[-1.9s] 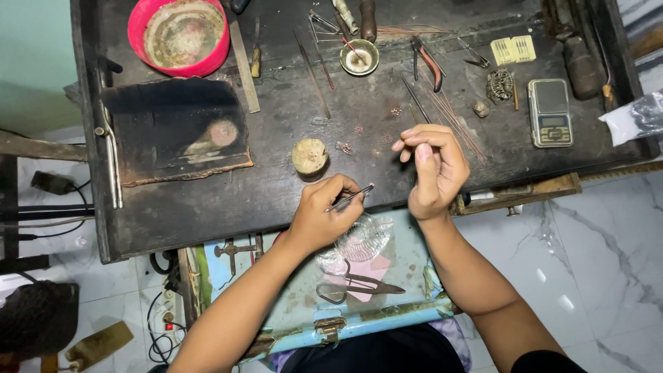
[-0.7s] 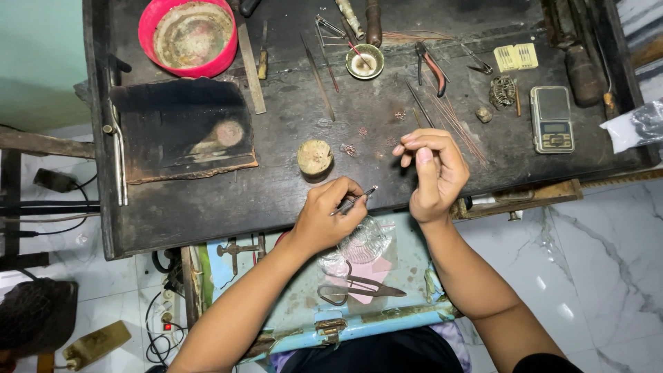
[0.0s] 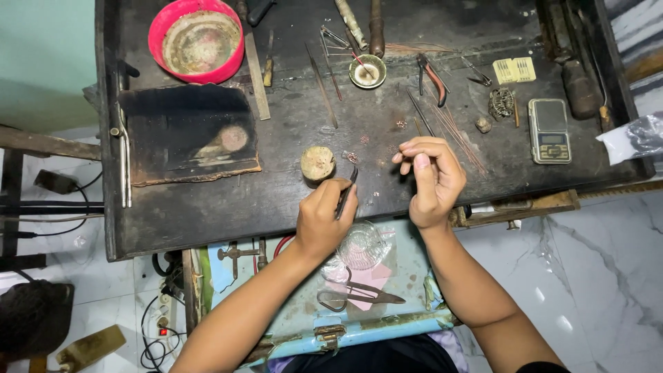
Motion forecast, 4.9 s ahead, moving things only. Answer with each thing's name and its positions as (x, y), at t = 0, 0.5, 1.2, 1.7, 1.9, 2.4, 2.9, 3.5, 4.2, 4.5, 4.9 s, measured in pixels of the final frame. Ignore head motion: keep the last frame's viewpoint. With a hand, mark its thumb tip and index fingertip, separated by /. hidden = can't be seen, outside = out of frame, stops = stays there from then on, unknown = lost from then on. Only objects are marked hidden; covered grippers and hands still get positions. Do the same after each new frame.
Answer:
metal tweezers: (346, 194) (346, 189) (336, 211) (323, 204) (326, 201) (330, 202) (328, 212) (333, 229) (332, 226) (332, 225) (346, 218)
left hand: (351, 188)/(350, 188) (351, 184)/(350, 186) (351, 192)/(348, 193) (336, 197)/(334, 198) (338, 198)/(337, 198) (341, 200)/(341, 198) (346, 210)/(340, 204) (358, 220)/(349, 219) (354, 215)/(346, 217) (354, 213)/(345, 216) (359, 205)/(354, 208)
right hand: (422, 153)/(405, 156) (419, 152)/(400, 157) (389, 155)/(384, 155) (373, 182)/(377, 177) (375, 187)/(381, 182) (379, 191)/(383, 187) (382, 190)/(385, 188) (382, 192)/(383, 193) (380, 191)/(379, 192) (379, 191)/(377, 191) (435, 153)/(417, 152)

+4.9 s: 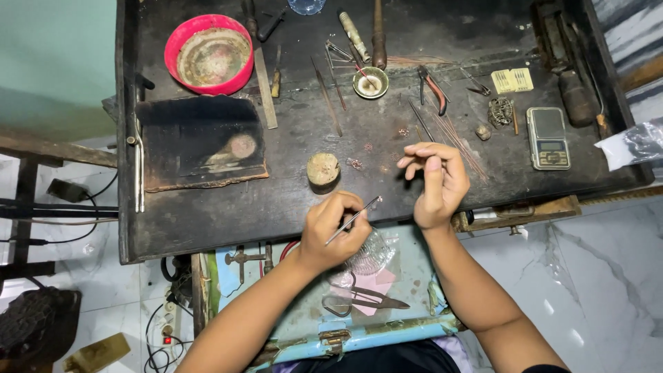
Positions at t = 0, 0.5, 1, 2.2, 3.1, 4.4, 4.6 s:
metal tweezers: (351, 221) (360, 220) (361, 220) (361, 223) (362, 221) (351, 200) (350, 197)
left hand: (364, 209)/(359, 211) (369, 213)/(366, 214) (372, 214)/(367, 215) (372, 215)/(368, 217) (371, 214)/(367, 215) (357, 195)/(355, 196) (356, 192)/(352, 195)
right hand: (436, 158)/(419, 157) (433, 157)/(415, 159) (430, 158)/(411, 162) (428, 159)/(408, 161) (425, 159)/(406, 162) (418, 153)/(400, 157) (415, 152)/(398, 156)

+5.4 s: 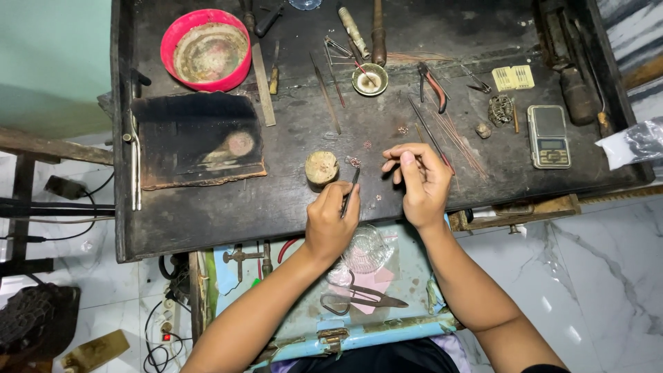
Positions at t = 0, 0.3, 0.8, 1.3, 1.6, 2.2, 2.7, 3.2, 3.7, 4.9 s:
metal tweezers: (349, 193) (351, 193) (341, 208) (332, 218) (338, 219) (336, 221) (331, 230) (341, 233) (337, 225) (338, 226)
left hand: (356, 187)/(352, 193) (356, 188)/(352, 192) (351, 200)/(346, 207) (340, 212)/(335, 218) (344, 214)/(339, 220) (342, 218)/(336, 221) (343, 226)/(333, 225) (353, 230)/(339, 233) (346, 222)/(340, 224) (346, 222)/(339, 220)
right hand: (407, 150)/(392, 156) (405, 151)/(390, 156) (391, 162)/(384, 157) (383, 204)/(383, 191) (388, 204)/(387, 195) (393, 202)/(391, 195) (400, 206)/(395, 201) (402, 204)/(395, 204) (392, 211)/(396, 205) (385, 225)/(392, 220)

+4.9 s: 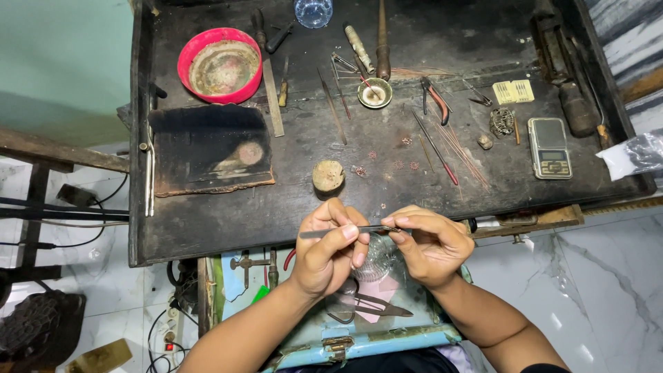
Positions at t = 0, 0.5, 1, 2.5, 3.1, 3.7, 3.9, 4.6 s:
metal tweezers: (345, 231) (343, 230) (338, 227) (347, 209) (358, 201) (359, 198) (359, 201) (340, 219)
left hand: (353, 228)/(346, 226) (352, 226)/(345, 224) (352, 228)/(347, 219) (355, 200)/(354, 201) (364, 193)/(361, 193) (364, 191)/(362, 192) (367, 194)/(364, 195) (354, 218)/(353, 215)
right hand: (390, 230)/(397, 226) (392, 227)/(397, 226) (390, 226)/(399, 225) (425, 170)/(420, 167) (418, 169)/(411, 167) (415, 169)/(408, 167) (414, 171)/(410, 166) (389, 213)/(394, 209)

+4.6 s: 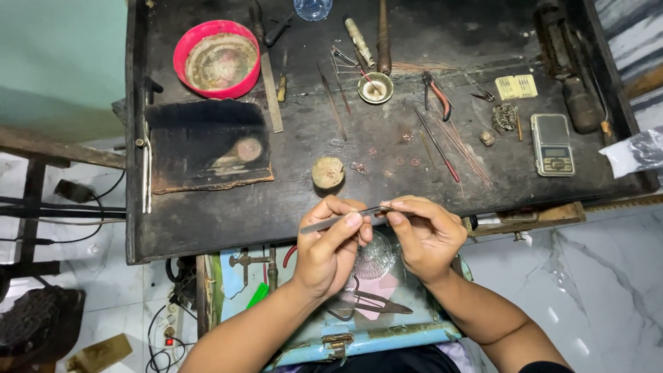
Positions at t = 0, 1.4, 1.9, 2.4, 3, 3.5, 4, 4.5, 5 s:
metal tweezers: (341, 219) (326, 243) (324, 243) (322, 245) (318, 248) stops
left hand: (355, 218)/(354, 214) (338, 239)/(335, 237) (336, 239)/(333, 236) (336, 241)/(331, 239) (332, 244)/(327, 240) (340, 250)/(330, 244) stops
right hand: (390, 212)/(396, 208) (369, 234)/(374, 228) (369, 234)/(375, 230) (368, 236)/(375, 229) (370, 235)/(375, 232) (369, 237)/(377, 234) (365, 242)/(373, 240) (363, 242)/(371, 240) (363, 238)/(371, 234)

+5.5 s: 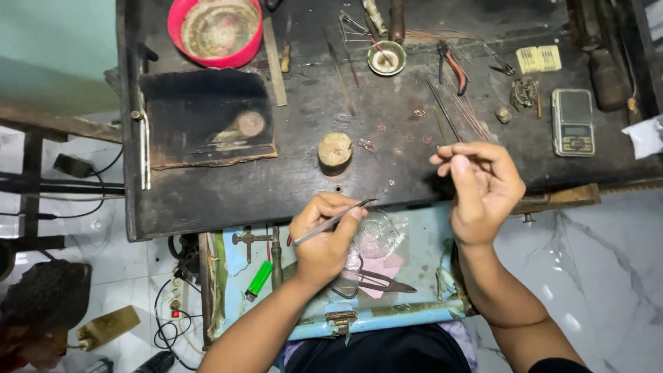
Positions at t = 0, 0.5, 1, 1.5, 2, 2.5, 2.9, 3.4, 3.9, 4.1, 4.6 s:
metal tweezers: (331, 222) (366, 204) (370, 202) (370, 201) (368, 196) (372, 202) (378, 206) (379, 208) (368, 211) (376, 201) (390, 206)
left hand: (360, 209)/(347, 218) (378, 190)/(374, 201) (381, 188)/(377, 200) (380, 188)/(377, 200) (380, 187)/(378, 197) (382, 189)/(379, 200) (386, 193)/(381, 203) (387, 195)/(382, 202) (380, 201)/(373, 206) (380, 229)/(381, 222) (386, 224)/(395, 223)
right hand: (452, 157)/(451, 152) (397, 190)/(402, 184) (396, 187)/(404, 182) (396, 185)/(406, 181) (395, 185)/(406, 182) (395, 185)/(406, 181) (395, 185)/(405, 182) (398, 183)/(406, 180) (400, 181)/(408, 179) (411, 180)/(410, 174) (459, 165)/(457, 158)

